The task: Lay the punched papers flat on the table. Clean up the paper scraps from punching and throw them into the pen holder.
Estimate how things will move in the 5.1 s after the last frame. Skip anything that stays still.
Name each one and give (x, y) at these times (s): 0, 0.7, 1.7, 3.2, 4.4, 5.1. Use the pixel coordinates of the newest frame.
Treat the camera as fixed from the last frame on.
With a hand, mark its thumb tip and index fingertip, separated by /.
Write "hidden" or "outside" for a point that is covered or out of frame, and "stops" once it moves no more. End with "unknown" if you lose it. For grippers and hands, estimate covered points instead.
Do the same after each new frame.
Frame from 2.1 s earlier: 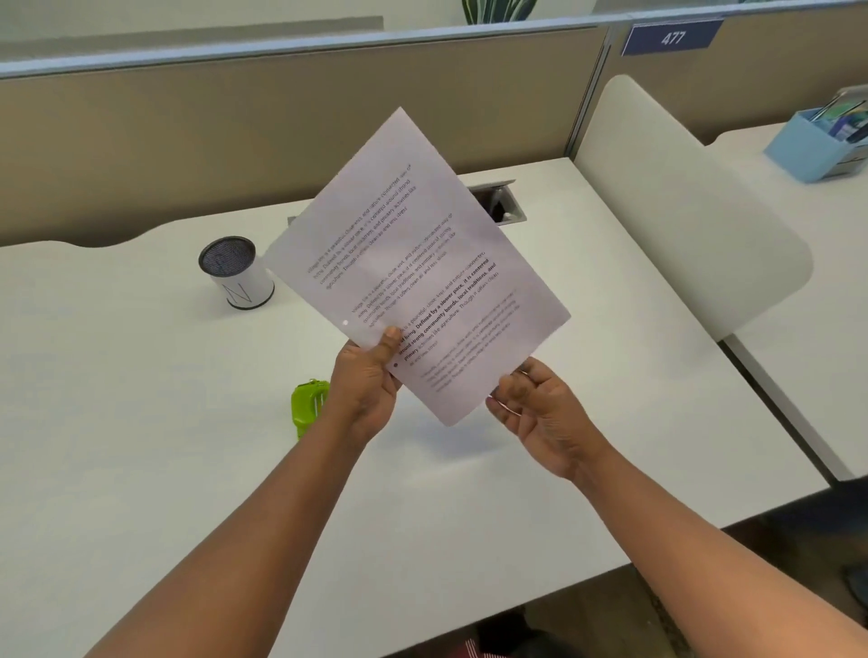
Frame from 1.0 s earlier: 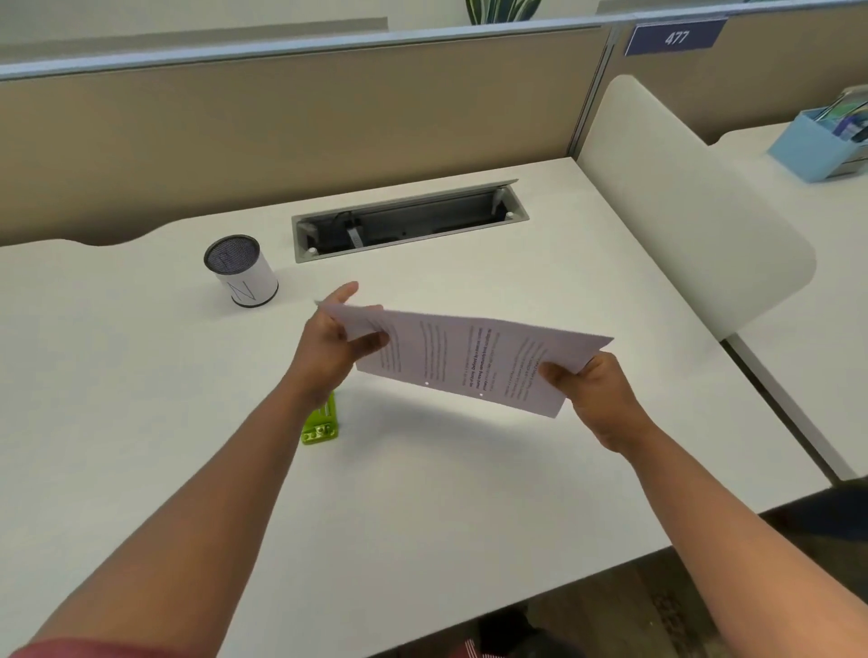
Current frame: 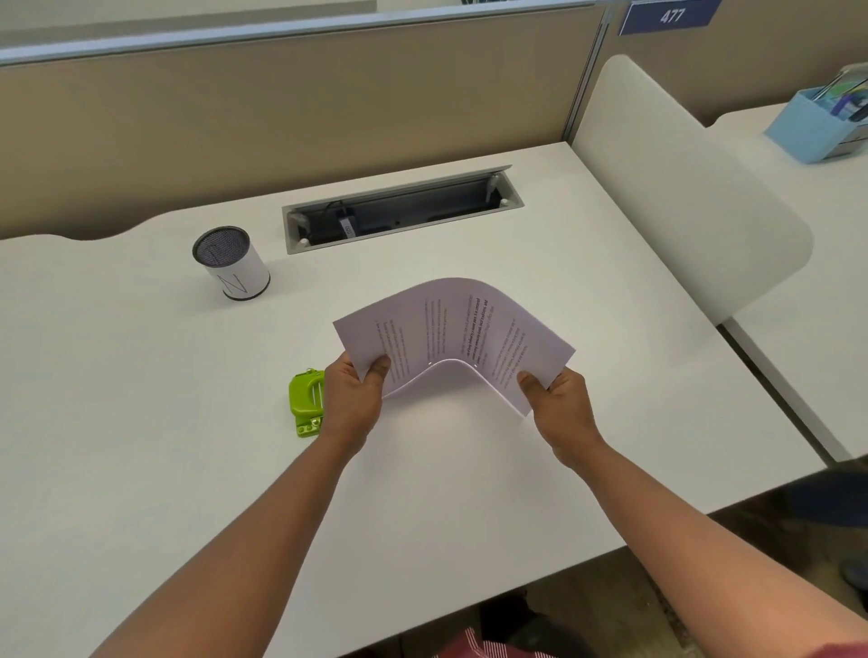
punched printed papers: (456, 323) (451, 295) (480, 295) (607, 315) (594, 331) (595, 329)
left hand: (383, 358)/(381, 344) (380, 246)/(392, 256) (421, 313)/(430, 300) (564, 324)/(561, 323) (582, 352)/(544, 309) (563, 343)/(526, 302)
right hand: (524, 374)/(515, 362) (535, 317)/(582, 254) (530, 325)/(517, 314) (643, 303)/(647, 285) (597, 324)/(612, 290) (582, 325)/(598, 290)

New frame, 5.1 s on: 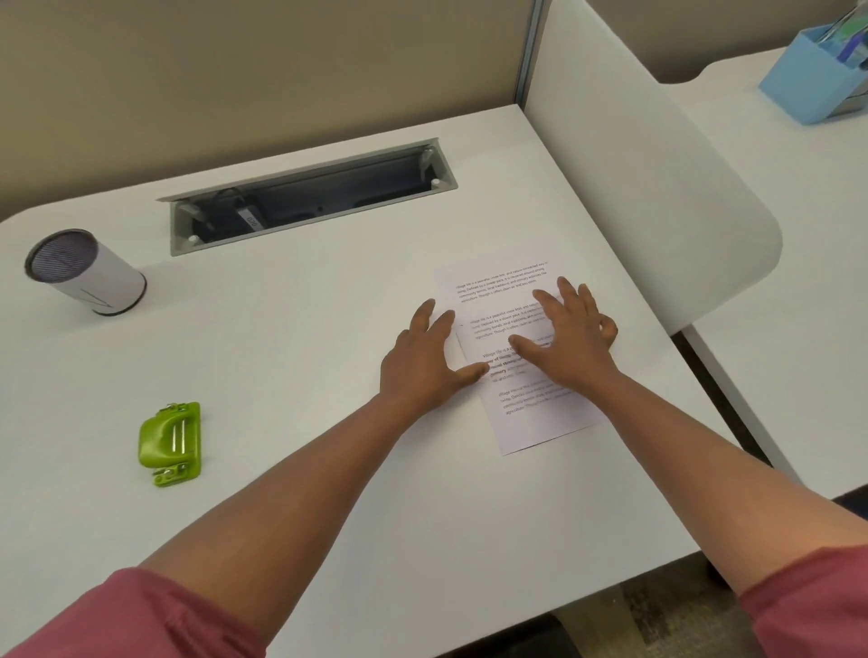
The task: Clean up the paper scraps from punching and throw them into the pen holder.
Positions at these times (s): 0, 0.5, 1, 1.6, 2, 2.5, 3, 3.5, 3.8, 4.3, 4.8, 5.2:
green hole punch: (171, 442) (170, 443) (169, 444) (179, 440) (174, 442) (175, 441) (172, 442) (82, 459) outside outside outside outside
left hand: (477, 365)/(441, 312) (215, 392)/(212, 378) (165, 433)/(147, 427) (183, 434)/(139, 427) (175, 424)/(137, 442) (174, 428)/(134, 439) (169, 436)/(130, 446) (77, 457)/(26, 474) outside outside outside (73, 437)/(79, 422)
right hand: (505, 340)/(531, 294) (244, 444)/(251, 375) (166, 497)/(155, 388) (170, 487)/(172, 378) (164, 488)/(171, 380) (163, 488)/(173, 383) (161, 489)/(169, 387) (70, 507)/(71, 406) outside outside outside (151, 457)/(144, 449)

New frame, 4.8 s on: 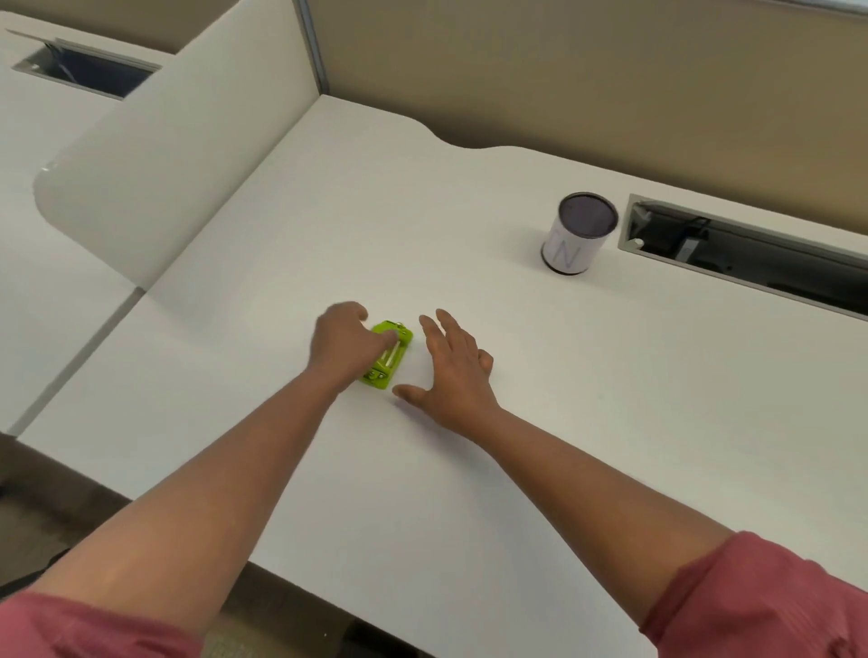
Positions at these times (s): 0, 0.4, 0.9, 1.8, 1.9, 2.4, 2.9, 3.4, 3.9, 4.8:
left hand: (396, 330)/(370, 318) (526, 364)/(524, 351) (528, 373)/(528, 367) (532, 370)/(529, 343) (533, 363)/(526, 344) (531, 350)/(531, 326) stops
right hand: (407, 387)/(434, 323) (588, 428)/(576, 413) (597, 463)/(603, 462) (627, 365)/(619, 373) (632, 306)/(625, 316) (615, 210)/(599, 221) (611, 211)/(604, 211) (618, 379)/(606, 381) (618, 402)/(618, 406) (640, 292)/(630, 295)

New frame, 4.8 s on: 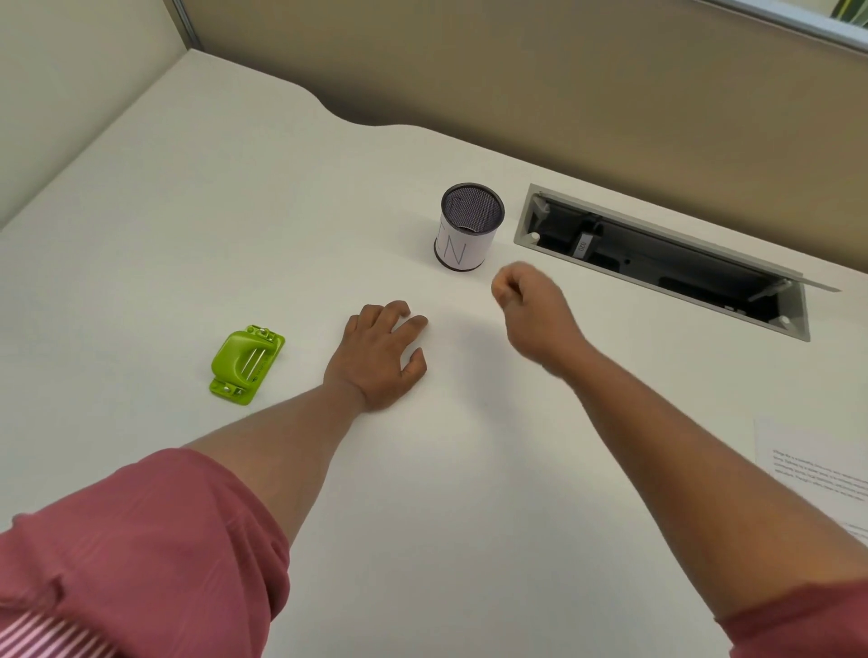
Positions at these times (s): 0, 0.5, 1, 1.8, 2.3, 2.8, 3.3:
tiny paper scrap: (484, 403) (484, 403) (485, 400) (512, 339) (489, 205) hidden hidden
right hand: (515, 294)/(503, 298) (506, 281)/(494, 288) (500, 402)/(497, 410) (517, 342)/(508, 343) (508, 207)/(492, 210) (481, 214)/(472, 214) (495, 188)/(488, 181)

